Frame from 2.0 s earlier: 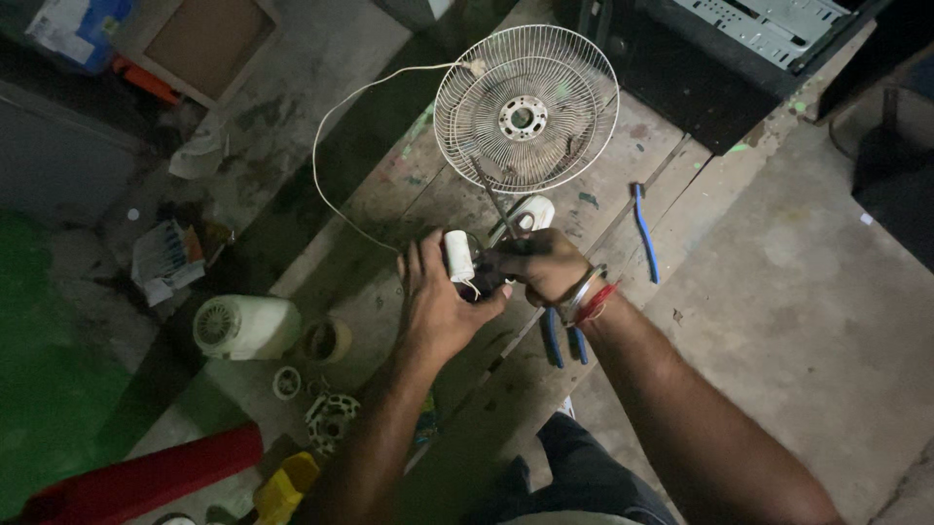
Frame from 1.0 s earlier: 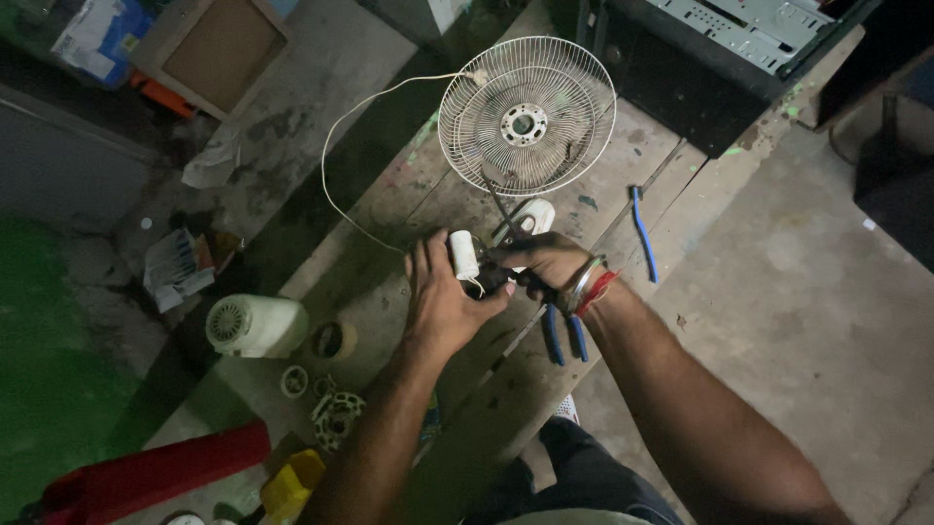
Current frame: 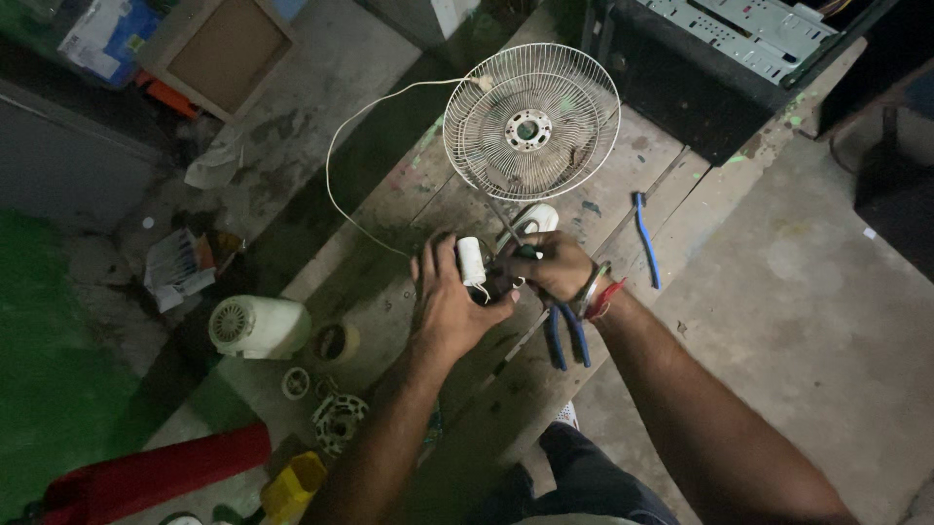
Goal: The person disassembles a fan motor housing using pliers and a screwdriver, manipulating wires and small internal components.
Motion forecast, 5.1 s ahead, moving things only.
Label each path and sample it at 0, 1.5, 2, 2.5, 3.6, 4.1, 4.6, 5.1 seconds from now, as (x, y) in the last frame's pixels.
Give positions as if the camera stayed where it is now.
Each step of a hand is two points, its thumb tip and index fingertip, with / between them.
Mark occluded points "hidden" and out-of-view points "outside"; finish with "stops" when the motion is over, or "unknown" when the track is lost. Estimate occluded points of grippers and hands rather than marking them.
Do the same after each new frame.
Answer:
screwdriver with dark handle: (515, 239) (584, 312) (580, 309) (577, 307) (574, 302) stops
right hand: (503, 266)/(500, 265) (601, 331)/(599, 315) (595, 327)/(594, 305) (596, 330)/(593, 308) (592, 326)/(595, 307) (591, 314)/(596, 306) stops

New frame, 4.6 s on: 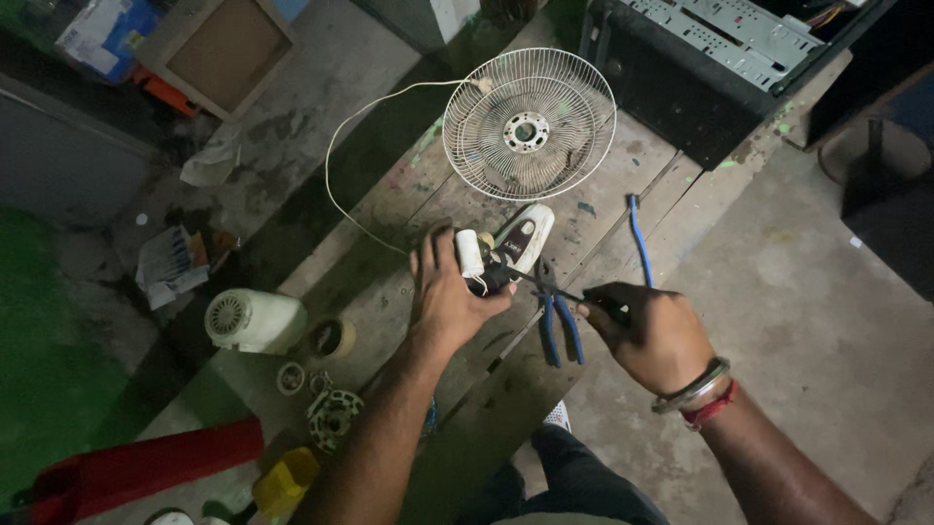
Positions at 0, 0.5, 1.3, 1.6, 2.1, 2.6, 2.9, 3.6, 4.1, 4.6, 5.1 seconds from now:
right hand: (586, 312)/(593, 299) (587, 307)/(595, 300) (584, 307)/(595, 302) (578, 315)/(596, 293) (577, 314)/(598, 300) (578, 312)/(598, 301) (584, 296)/(594, 315) (581, 308)/(592, 309) (586, 298)/(592, 321) (584, 320)/(587, 317) (579, 319)/(588, 307)

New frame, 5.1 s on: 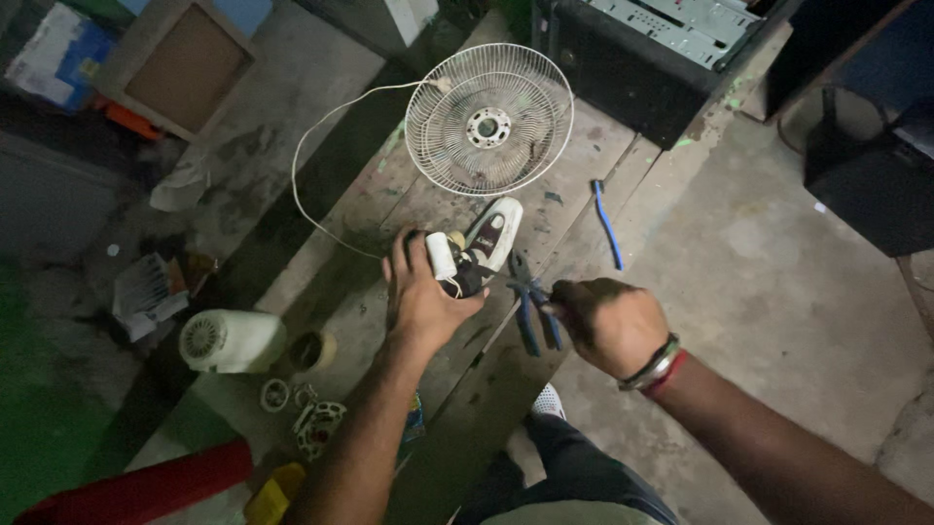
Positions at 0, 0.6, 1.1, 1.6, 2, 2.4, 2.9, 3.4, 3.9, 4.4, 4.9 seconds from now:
right hand: (548, 311)/(557, 299) (552, 316)/(563, 299) (549, 316)/(559, 313) (557, 291)/(559, 300) (554, 315)/(556, 305) (569, 320)/(539, 284) (575, 331)/(535, 286) (551, 312)/(533, 296) (561, 327)/(544, 300) stops

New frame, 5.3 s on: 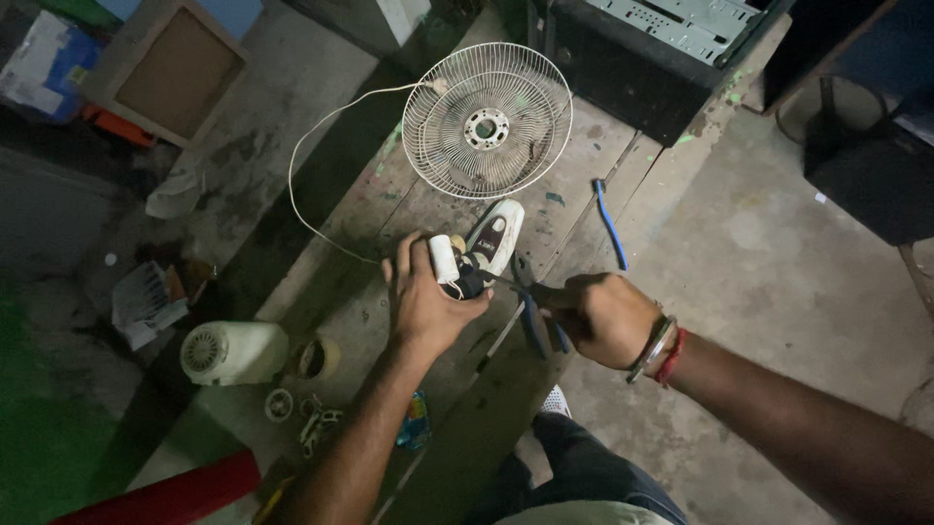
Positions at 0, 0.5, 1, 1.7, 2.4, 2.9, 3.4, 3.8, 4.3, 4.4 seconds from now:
black fan motor with white capacitor: (458, 271) (455, 269) (455, 271) (447, 277) (425, 246) (428, 252) (435, 254) stops
screwdriver with dark handle: (539, 293) (534, 296) (562, 309) (499, 270) (499, 263) (513, 245) (520, 249) (523, 255) stops
left hand: (485, 294)/(436, 239) (487, 294)/(435, 238) (468, 283)/(432, 235) (445, 284)/(434, 255) (460, 262)/(396, 212) (464, 272)/(403, 214) (468, 274)/(414, 218) stops
right hand: (565, 322)/(544, 305) (545, 311)/(538, 309) (577, 335)/(562, 300) (466, 292)/(485, 277) (511, 287)/(513, 254) (523, 269)/(545, 256) (535, 271)/(533, 257) (522, 255)/(518, 263) (532, 271)/(531, 253) (530, 271)/(538, 237)

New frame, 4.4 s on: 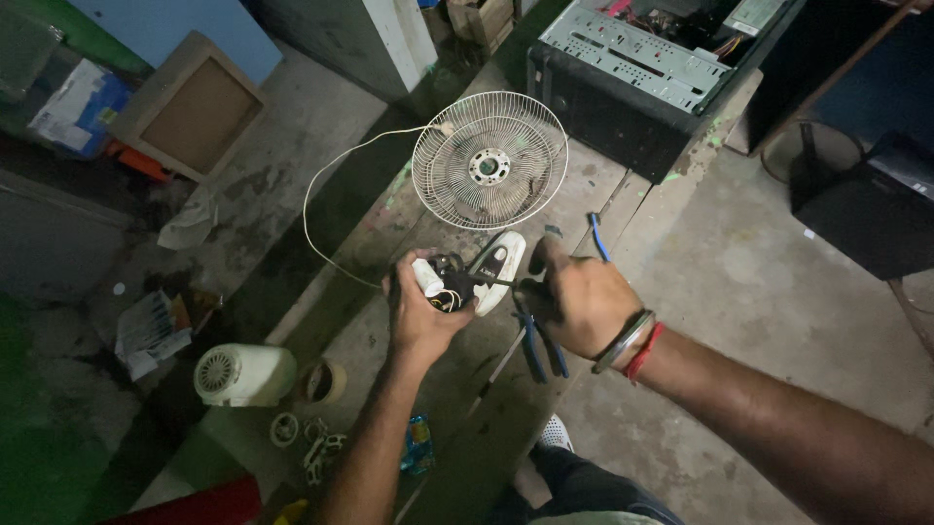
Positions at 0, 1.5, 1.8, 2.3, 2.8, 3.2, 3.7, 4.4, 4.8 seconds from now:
right hand: (532, 299)/(539, 270) (543, 288)/(534, 276) (541, 308)/(525, 289) (524, 295)/(513, 282) (525, 285)/(516, 272) (551, 326)/(550, 310) (530, 300)/(524, 289) (557, 326)/(530, 296) (543, 309)/(526, 296)

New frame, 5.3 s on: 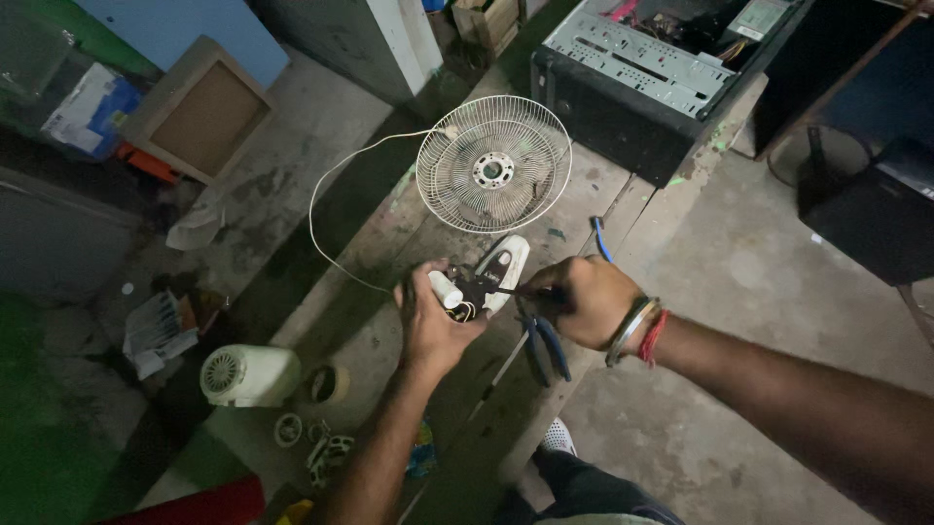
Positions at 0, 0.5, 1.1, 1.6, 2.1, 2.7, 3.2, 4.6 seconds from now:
black fan motor with white capacitor: (460, 293) (460, 294) (462, 296) (463, 298) (461, 296) (462, 298) (454, 290) (440, 270)
screwdriver with dark handle: (534, 293) (535, 295) (535, 296) (563, 292) (542, 293) (540, 292) (537, 307) (322, 398)
left hand: (485, 318)/(441, 261) (486, 317)/(441, 262) (486, 321)/(441, 264) (488, 321)/(442, 266) (485, 320)/(442, 265) (484, 322)/(442, 263) (480, 322)/(439, 261) (471, 303)/(436, 242)
right hand: (542, 310)/(526, 290) (553, 323)/(534, 303) (543, 311)/(526, 293) (572, 310)/(560, 289) (562, 312)/(541, 290) (572, 312)/(532, 286) (554, 329)/(547, 313) (338, 387)/(336, 384)

